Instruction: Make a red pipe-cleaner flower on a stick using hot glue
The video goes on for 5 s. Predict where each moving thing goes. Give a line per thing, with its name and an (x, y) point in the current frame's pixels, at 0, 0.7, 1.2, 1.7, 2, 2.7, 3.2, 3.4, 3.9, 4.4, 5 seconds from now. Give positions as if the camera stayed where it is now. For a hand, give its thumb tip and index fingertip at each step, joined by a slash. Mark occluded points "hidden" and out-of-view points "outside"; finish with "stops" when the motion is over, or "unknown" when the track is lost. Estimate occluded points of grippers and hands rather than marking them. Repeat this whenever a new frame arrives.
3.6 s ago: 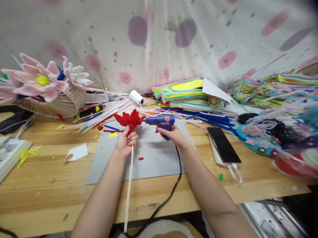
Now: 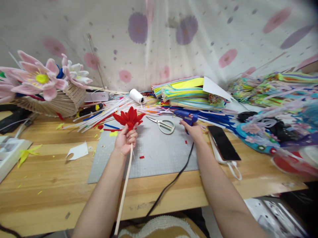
red pipe-cleaner flower on a stick: (130, 120) (128, 119) (130, 119) (130, 119) (131, 118) (135, 117) (136, 118) (135, 118) (135, 119) (138, 118) (140, 118)
left hand: (127, 125)/(137, 123) (130, 124)/(135, 127) (132, 124)/(132, 131) (131, 124)/(133, 130) (131, 125)/(135, 128) (135, 125)/(136, 125) (134, 126)/(133, 126) (136, 127)/(136, 127) (136, 127)/(135, 128) (131, 126)/(130, 127) (124, 124)/(114, 126)
right hand: (181, 120)/(181, 122) (179, 130)/(187, 130) (133, 123)/(146, 113) (134, 123)/(147, 112) (134, 123)/(147, 113) (138, 121)/(153, 109) (140, 121)/(151, 115) (140, 121)/(150, 116) (139, 123)/(150, 115) (141, 122)/(154, 113) (144, 122)/(154, 114)

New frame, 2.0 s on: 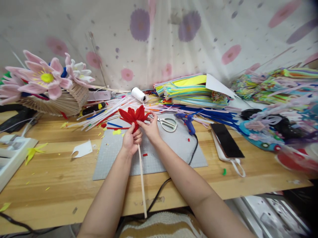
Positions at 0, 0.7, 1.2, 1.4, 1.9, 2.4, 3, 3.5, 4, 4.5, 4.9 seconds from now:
red pipe-cleaner flower on a stick: (134, 116) (138, 115) (139, 116) (138, 116) (138, 117) (140, 116) (143, 116) (147, 114) stops
left hand: (134, 123)/(138, 126) (138, 123)/(139, 123) (137, 124)/(136, 124) (140, 125)/(139, 125) (139, 125)/(138, 126) (134, 124)/(133, 125) (127, 122)/(117, 124) (148, 134)/(144, 130) (131, 131)/(131, 128) (150, 131)/(149, 135) (125, 125)/(124, 133)
right hand: (137, 121)/(150, 111) (142, 119)/(156, 107) (143, 119)/(154, 113) (143, 119)/(153, 114) (142, 121)/(153, 113) (144, 120)/(156, 111) (147, 120)/(157, 112) (150, 118)/(162, 112) stops

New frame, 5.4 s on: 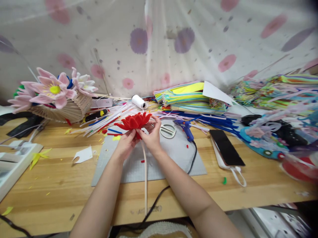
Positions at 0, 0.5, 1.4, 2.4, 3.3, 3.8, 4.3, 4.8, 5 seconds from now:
red pipe-cleaner flower on a stick: (135, 123) (132, 122) (128, 124) (132, 129) (99, 119) (102, 122) (113, 124) (127, 125) (129, 126)
red pipe cleaner piece: (115, 135) (115, 135) (115, 135) (115, 135) (115, 135) (119, 136) (146, 125) (148, 132) (145, 134)
left hand: (137, 129)/(140, 129) (132, 129)/(135, 131) (127, 128)/(125, 135) (131, 136)/(129, 138) (98, 125)/(98, 130) (100, 128)/(99, 133) (113, 129)/(113, 134) (124, 127)/(127, 136) (126, 128)/(128, 136)
right hand: (137, 129)/(151, 116) (135, 129)/(148, 115) (155, 124)/(159, 116) (151, 124)/(151, 122) (148, 130)/(148, 128) (129, 133)/(129, 133) (154, 128)/(154, 129) (155, 135)/(153, 136) (151, 135)/(150, 138)

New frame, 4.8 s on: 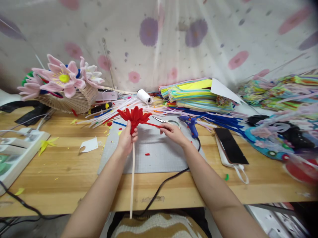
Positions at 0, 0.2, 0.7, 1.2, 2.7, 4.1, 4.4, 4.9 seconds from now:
red pipe cleaner piece: (155, 126) (152, 127) (149, 126) (149, 129) (154, 126) (170, 139) stops
left hand: (131, 119)/(133, 128) (133, 120)/(134, 129) (135, 121)/(135, 129) (133, 123)/(140, 128) (142, 128)/(140, 127) (137, 122)/(138, 132) (136, 122)/(136, 132) (134, 123)/(139, 130)
right hand: (161, 129)/(159, 130) (157, 129)/(155, 132) (154, 128)/(152, 130) (154, 130)/(151, 133) (157, 127)/(156, 130) (140, 123)/(146, 119) (139, 123)/(147, 119) (148, 127)/(151, 123)

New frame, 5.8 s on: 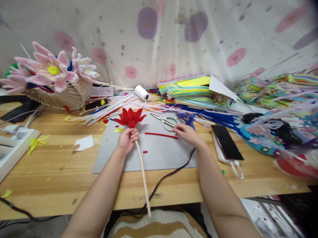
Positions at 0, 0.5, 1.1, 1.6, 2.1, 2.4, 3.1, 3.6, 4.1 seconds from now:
red pipe-cleaner flower on a stick: (131, 119) (133, 118) (136, 117) (138, 117) stops
blue hot glue gun: (188, 119) (187, 118) (164, 123) (164, 125) (161, 125) stops
left hand: (134, 126)/(131, 131) (134, 126)/(131, 132) (138, 127)/(135, 131) (140, 127)/(141, 129) stops
right hand: (174, 130)/(174, 134) (182, 124)/(186, 122) (156, 127)/(159, 131) (156, 129)/(158, 133) (155, 129)/(156, 131) (154, 129)/(154, 129) stops

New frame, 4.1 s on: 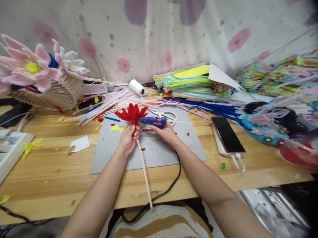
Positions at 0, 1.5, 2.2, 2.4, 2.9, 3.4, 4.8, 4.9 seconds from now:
red pipe-cleaner flower on a stick: (133, 115) (133, 115) (132, 115) (132, 115) (129, 114) (123, 113) (128, 117) (128, 116)
blue hot glue gun: (156, 122) (155, 121) (156, 122) (156, 122) (175, 115) (186, 113) (185, 117) (185, 117)
red pipe cleaner piece: (151, 130) (151, 130) (151, 130) (151, 130) (151, 130) (151, 130) (139, 121) (139, 121)
left hand: (137, 125)/(136, 128) (137, 125)/(136, 128) (135, 125)/(135, 127) (136, 125)/(136, 127) (132, 124)/(133, 121) (127, 123)/(128, 119) (133, 127)/(129, 130) (133, 128)/(129, 131)
right hand: (150, 126)/(151, 125) (150, 126)/(150, 125) (151, 126)/(151, 124) (150, 126)/(151, 124) (167, 117)/(168, 123) (181, 116)/(186, 116) (138, 121)/(139, 121) (138, 121)/(139, 121)

